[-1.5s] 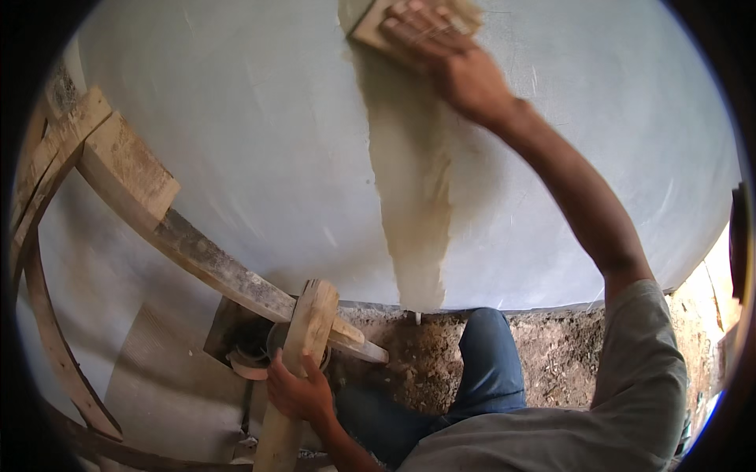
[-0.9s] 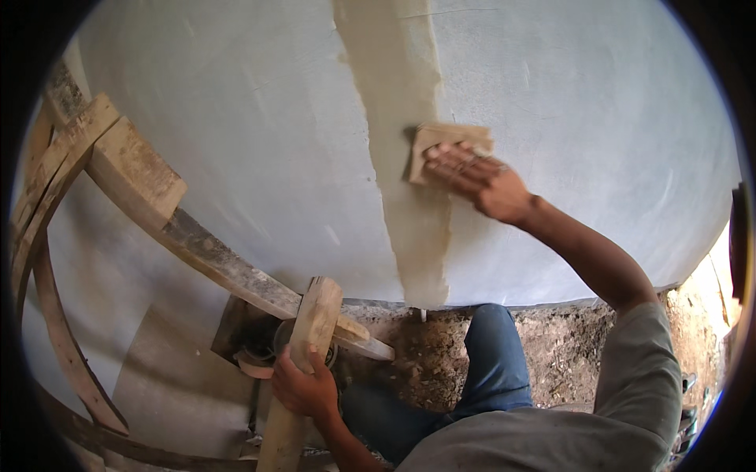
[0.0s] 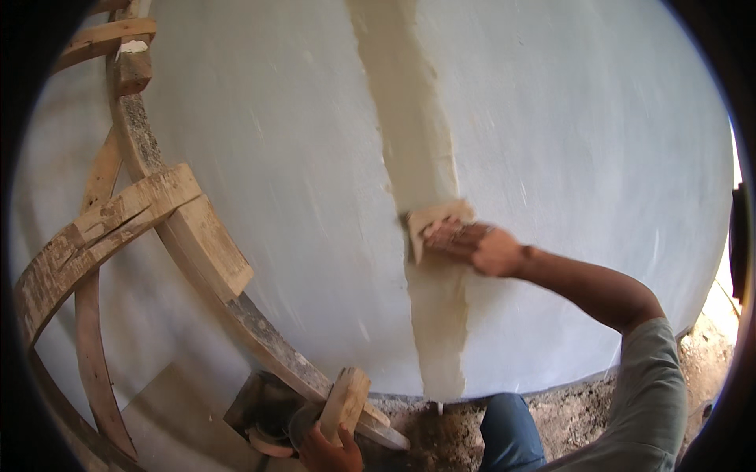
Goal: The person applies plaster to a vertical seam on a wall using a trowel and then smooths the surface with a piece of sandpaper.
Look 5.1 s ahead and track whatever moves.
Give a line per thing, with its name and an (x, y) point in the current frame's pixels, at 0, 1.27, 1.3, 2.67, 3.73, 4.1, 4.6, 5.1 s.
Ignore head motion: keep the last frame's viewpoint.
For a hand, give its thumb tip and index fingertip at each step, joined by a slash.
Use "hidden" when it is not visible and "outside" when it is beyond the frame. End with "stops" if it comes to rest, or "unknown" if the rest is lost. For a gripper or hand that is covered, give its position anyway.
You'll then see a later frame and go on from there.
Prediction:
square piece of sandpaper: (437, 228) (399, 172) (416, 193) (498, 339) outside hidden hidden outside
left hand: (341, 424)/(318, 420) (337, 427)/(315, 427) (337, 428)/(314, 428) (343, 421)/(313, 418) outside unknown
right hand: (457, 253)/(428, 239) (423, 177)/(388, 168) (440, 204)/(404, 199) (518, 360)/(498, 356) (504, 442)/(494, 447) (486, 415)/(474, 414) outside unknown

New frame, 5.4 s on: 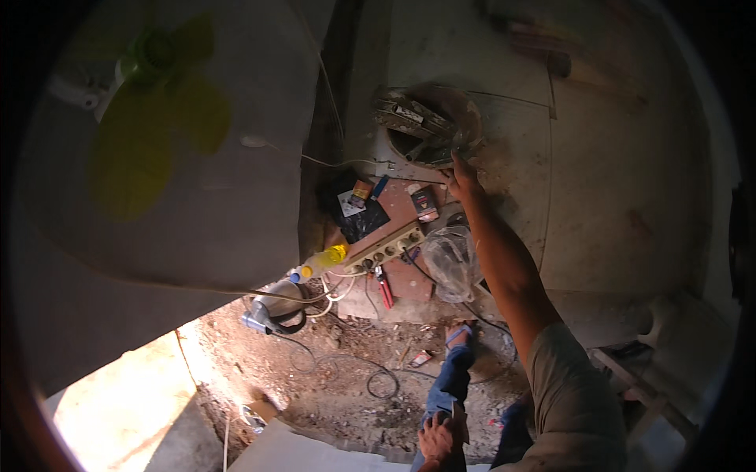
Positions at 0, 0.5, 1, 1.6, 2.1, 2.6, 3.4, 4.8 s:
square piece of sandpaper: (454, 420) (448, 422) (451, 423) (452, 422) (483, 379) (612, 258) (606, 258) (604, 255)
plaster bucket with tools: (432, 125) (566, 229) (612, 278) stops
pointed metal trowel: hidden (529, 248) (529, 248) (598, 308) (567, 306) (563, 298) (584, 313) (557, 314)
left hand: (450, 429)/(450, 417) (451, 426)/(438, 418) (453, 425)/(440, 424) (455, 422)/(440, 422) (484, 381)/(469, 382) (616, 256)/(620, 234) (615, 254)/(605, 232) (613, 252)/(605, 228)
right hand: (450, 153)/(447, 158) (553, 267)/(545, 265) (608, 301)/(611, 307) (606, 331)/(606, 333) (567, 341)/(556, 339) (568, 331)/(559, 329) (584, 350)/(585, 344) (565, 338)/(555, 348)

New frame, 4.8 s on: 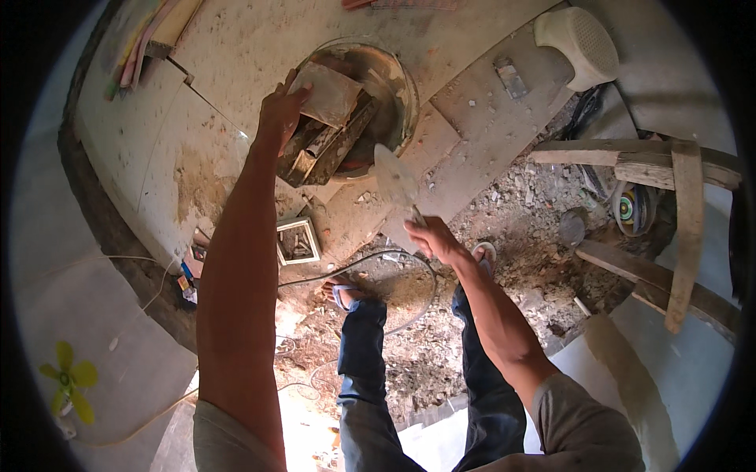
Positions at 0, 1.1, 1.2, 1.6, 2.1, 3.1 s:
square piece of sandpaper: (325, 94) (320, 99) (330, 98) (316, 98) (296, 94) (575, 328)
pointed metal trowel: (400, 186) (429, 256) (428, 256) (375, 167) (539, 326) (584, 413)
left hand: (311, 86)/(292, 77) (306, 97)/(292, 79) (316, 88)/(298, 75) (303, 89)/(286, 76) (287, 99)/(288, 97) (593, 323)/(572, 305)
right hand: (405, 220)/(413, 237) (442, 292)/(447, 289) (447, 281)/(449, 282) (383, 199)/(392, 209) (530, 364)/(529, 358) (577, 440)/(566, 437)

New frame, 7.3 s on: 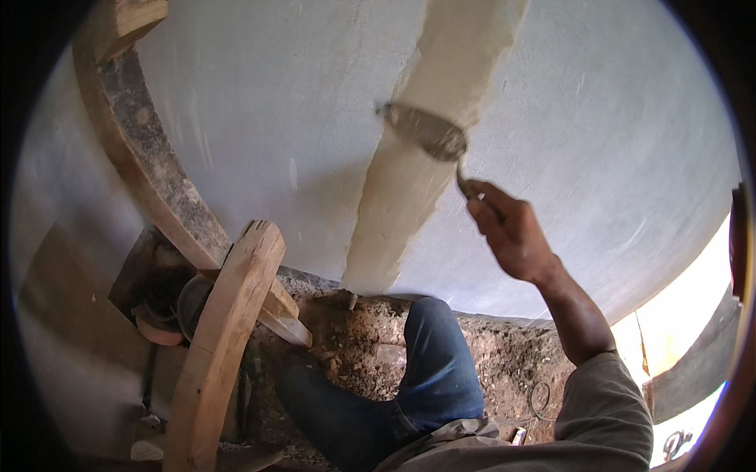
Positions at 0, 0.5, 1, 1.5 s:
pointed metal trowel: (435, 137) (414, 178) (411, 186) (464, 93)
right hand: (478, 198)/(472, 182) (455, 230)/(449, 210) (451, 234)/(447, 217) (496, 166)/(487, 152)

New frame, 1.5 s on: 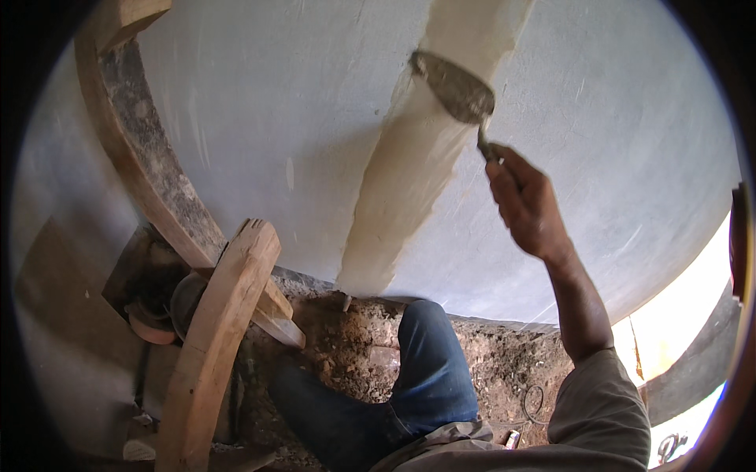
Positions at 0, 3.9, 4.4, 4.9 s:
pointed metal trowel: (462, 94) (361, 290) (359, 306) (373, 316)
right hand: (493, 167)/(484, 153) (379, 322)/(380, 306) (385, 329)/(382, 328) (412, 351)/(393, 352)

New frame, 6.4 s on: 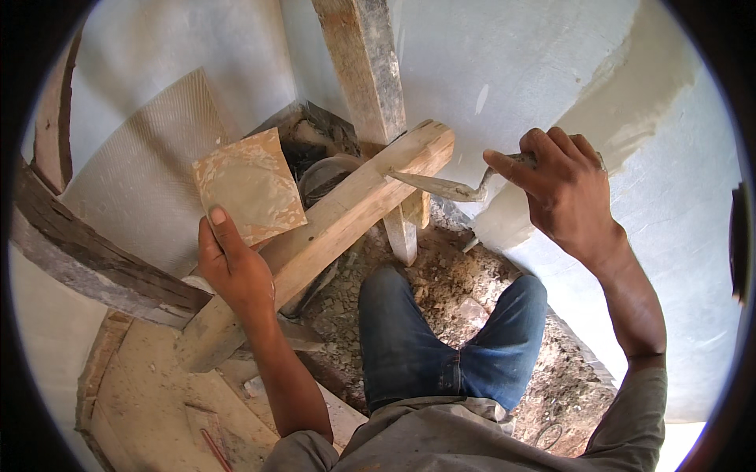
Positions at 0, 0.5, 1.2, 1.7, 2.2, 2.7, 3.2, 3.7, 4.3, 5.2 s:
square piece of sandpaper: (249, 189) (253, 189) (269, 183) (253, 202) (260, 198) stops
pointed metal trowel: (449, 189) (450, 186) (517, 228) (647, 149) (646, 117) (646, 121) (638, 123) (647, 119) (637, 134) (645, 121)
left hand: (213, 209)/(238, 206) (214, 207)/(240, 208) (222, 208)/(240, 210) (219, 219)/(218, 215) (220, 213)/(228, 220) (220, 219)/(226, 223) (220, 218)/(233, 231) (219, 218)/(229, 224) (218, 216)/(224, 224) (216, 220)/(223, 223)
right hand: (532, 176)/(498, 156) (531, 167)/(493, 149) (553, 253)/(545, 239) (661, 211)/(647, 207) (658, 178)/(649, 180) (661, 184)/(660, 184) (657, 181)/(655, 187) (663, 181)/(662, 186) (656, 189)/(655, 195) (662, 180)/(660, 184)

